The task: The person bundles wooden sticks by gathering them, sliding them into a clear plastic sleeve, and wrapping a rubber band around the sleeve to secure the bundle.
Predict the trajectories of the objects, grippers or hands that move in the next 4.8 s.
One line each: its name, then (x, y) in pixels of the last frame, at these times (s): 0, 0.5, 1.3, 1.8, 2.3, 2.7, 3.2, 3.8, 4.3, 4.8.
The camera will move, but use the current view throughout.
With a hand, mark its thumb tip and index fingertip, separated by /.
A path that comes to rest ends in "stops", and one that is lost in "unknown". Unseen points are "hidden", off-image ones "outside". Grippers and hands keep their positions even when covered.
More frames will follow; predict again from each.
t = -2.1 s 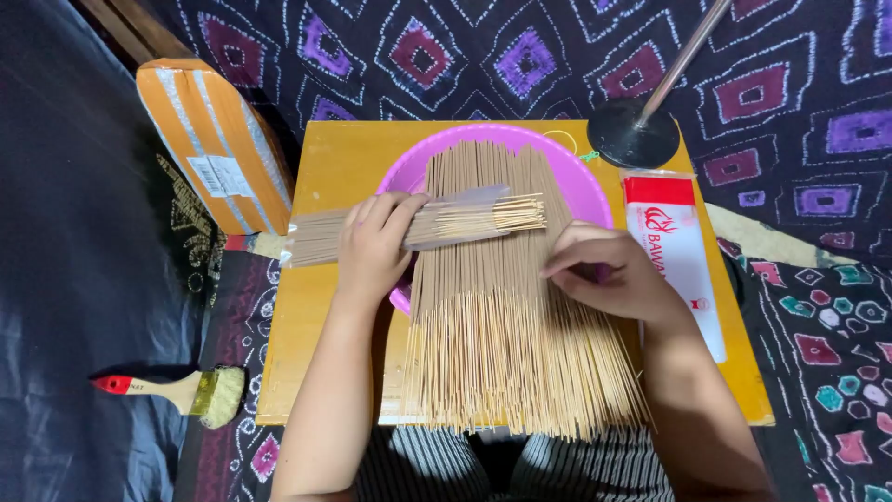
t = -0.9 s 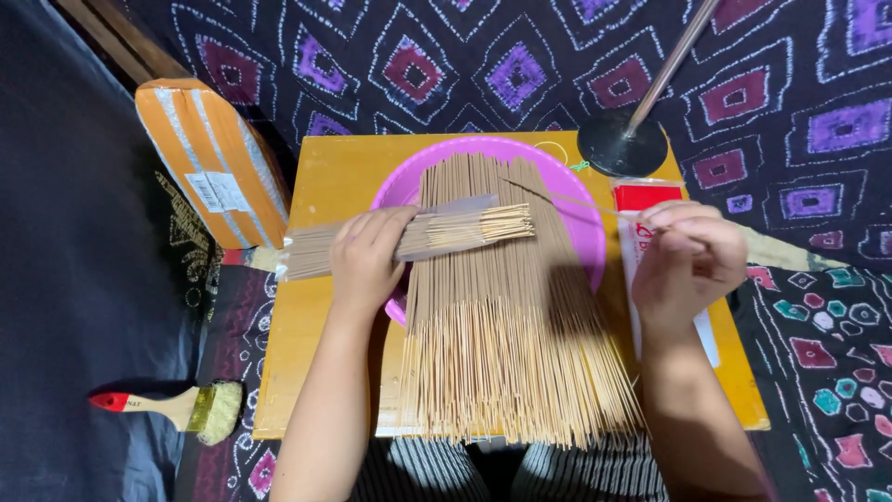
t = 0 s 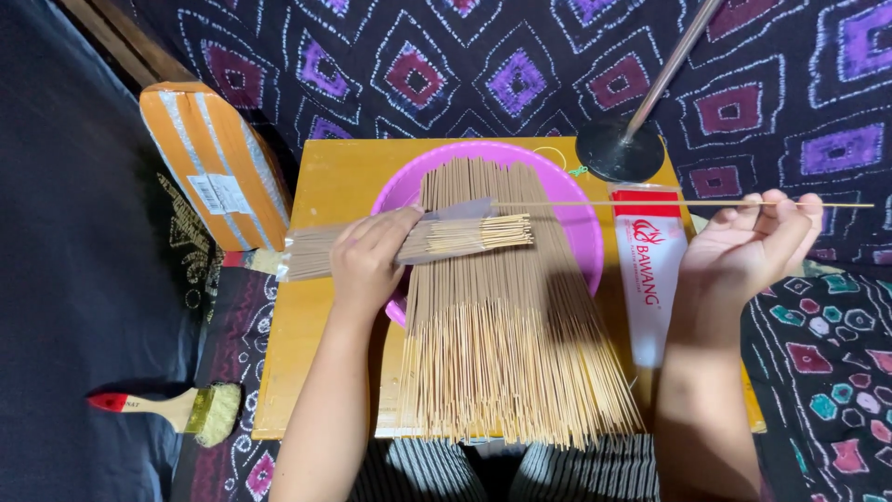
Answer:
thin wooden stick: (680, 204) (666, 209) (499, 211) hidden hidden hidden hidden hidden hidden hidden
thin wooden stick: hidden hidden hidden hidden hidden hidden (697, 182) (689, 200) (674, 207) (675, 208)
right hand: (789, 204)/(818, 191) (742, 209)/(875, 211) (564, 239)/(593, 183) (549, 248)/(547, 222) (512, 324)/(504, 322) (546, 293)/(545, 292) (777, 196)/(793, 188) (787, 204)/(799, 190) (764, 203)/(883, 207) (745, 211)/(879, 215)

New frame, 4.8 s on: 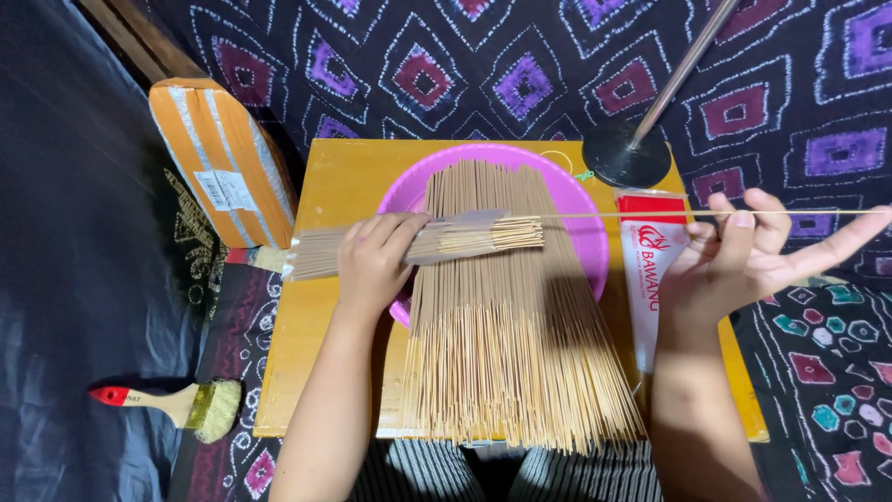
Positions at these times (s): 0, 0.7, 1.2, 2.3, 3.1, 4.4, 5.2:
thin wooden stick: (680, 213) (577, 222) hidden hidden hidden hidden hidden
thin wooden stick: hidden hidden hidden (570, 242) (706, 189) (672, 222) (586, 229)
right hand: (750, 217)/(883, 224) (665, 228)/(763, 213) (536, 262)/(536, 213) (587, 254)/(586, 251) (770, 207)/(805, 197) (751, 218)/(876, 240) (666, 234)/(771, 224)

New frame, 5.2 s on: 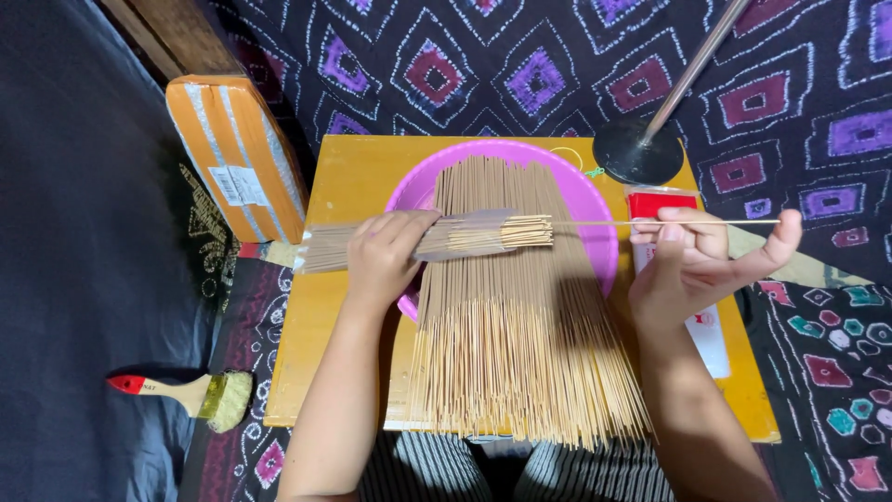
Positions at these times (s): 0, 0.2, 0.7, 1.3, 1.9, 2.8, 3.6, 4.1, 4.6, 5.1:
clear plastic sleeve of wooden sticks: (426, 240) (428, 239) (430, 242) (422, 246) (441, 250) (447, 257) (449, 261) (446, 261) (441, 261) (440, 256)
thin wooden stick: (596, 223) (556, 217) hidden hidden hidden hidden hidden hidden hidden hidden
left hand: (432, 231)/(434, 212) (429, 231)/(435, 212) (415, 236)/(437, 217) (441, 235)/(464, 218) (443, 230)/(464, 204) (443, 237)/(437, 233) (448, 264)/(446, 237) (443, 244)/(426, 239) (394, 220)/(381, 237) (384, 217)/(381, 236)
right hand: (678, 229)/(787, 218) (635, 232)/(723, 202) (540, 264)/(551, 206) (567, 278)/(550, 224) (556, 270)/(545, 257) (566, 270)/(577, 219) (551, 270)/(538, 255) (536, 280)/(535, 242) stops

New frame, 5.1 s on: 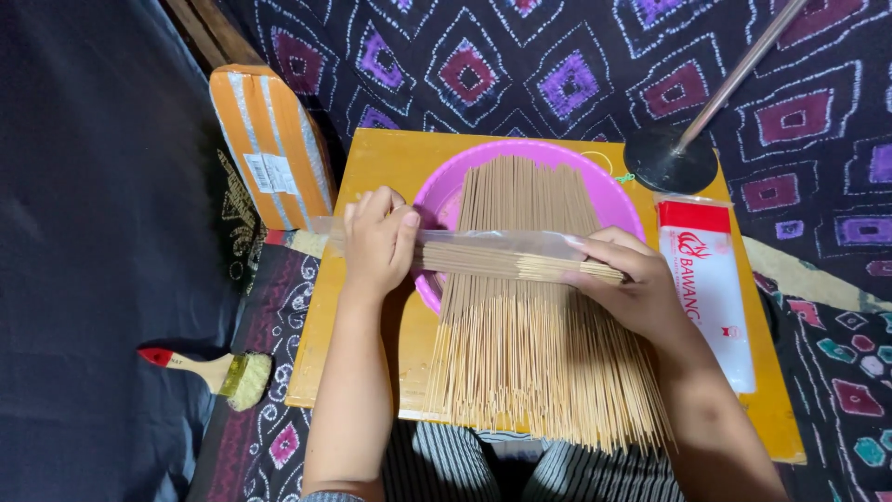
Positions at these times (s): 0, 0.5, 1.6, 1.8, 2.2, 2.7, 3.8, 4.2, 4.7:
clear plastic sleeve of wooden sticks: (466, 252) (469, 252) (467, 259) (464, 254) (444, 239) stops
thin wooden stick: hidden hidden hidden hidden hidden hidden (691, 210) (704, 208) (646, 206)
left hand: (413, 211)/(408, 229) (434, 220)/(416, 223) (498, 263)/(494, 254) (477, 241)/(474, 242) (444, 217)/(446, 218) (437, 213)/(439, 215) (445, 216)/(443, 217) stops
right hand: (564, 279)/(565, 239) (575, 284)/(562, 264) (570, 274)/(558, 270) (606, 257)/(581, 246) (570, 304)/(559, 304) (563, 329)/(555, 335) (810, 204)/outside (821, 211)/outside (736, 199)/(844, 186)

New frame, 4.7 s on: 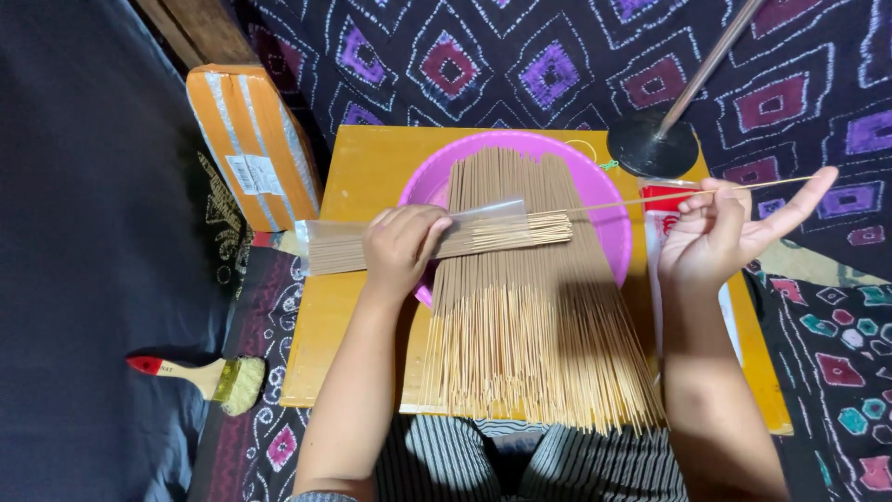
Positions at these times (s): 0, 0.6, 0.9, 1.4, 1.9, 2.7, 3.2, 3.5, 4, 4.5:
thin wooden stick: (638, 201) (525, 222) hidden hidden hidden hidden hidden hidden hidden hidden
thin wooden stick: hidden hidden hidden hidden hidden (654, 191) (668, 194) (690, 198) (661, 201) (637, 202)
right hand: (726, 193)/(828, 178) (595, 216)/(597, 205) (574, 234)/(563, 219) (577, 284)/(574, 280) (541, 320)/(523, 323) (775, 182)/(790, 171) (779, 178)/(823, 163) (808, 190)/(870, 184) (772, 188)/(870, 181) (755, 192)/(835, 188)

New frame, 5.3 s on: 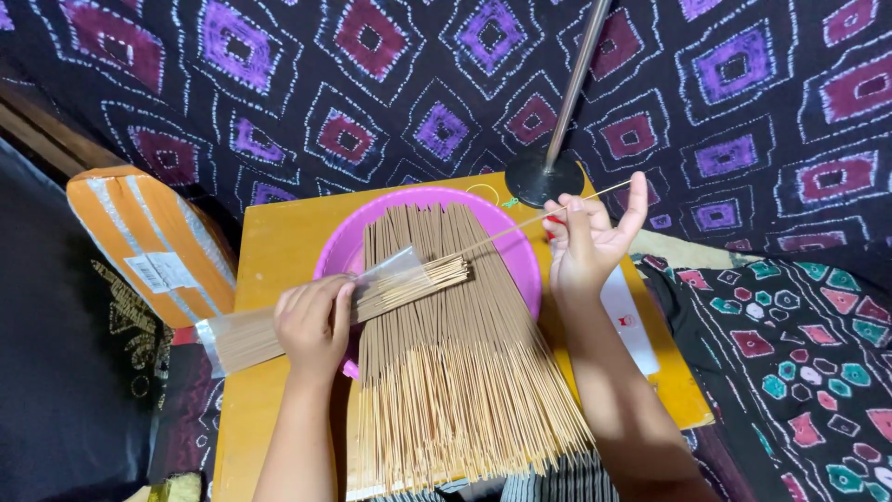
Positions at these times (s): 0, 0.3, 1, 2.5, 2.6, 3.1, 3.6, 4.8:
thin wooden stick: (503, 233) (433, 258) hidden hidden hidden hidden hidden hidden
thin wooden stick: hidden hidden hidden hidden hidden (588, 190) (576, 207) (415, 265)
right hand: (577, 203)/(643, 184) (532, 218)/(544, 209) (470, 251)/(463, 244) (495, 349)/(492, 357) (507, 329)/(503, 332) (680, 181)/(695, 166) (669, 179)/(717, 161) (478, 244)/(483, 236)

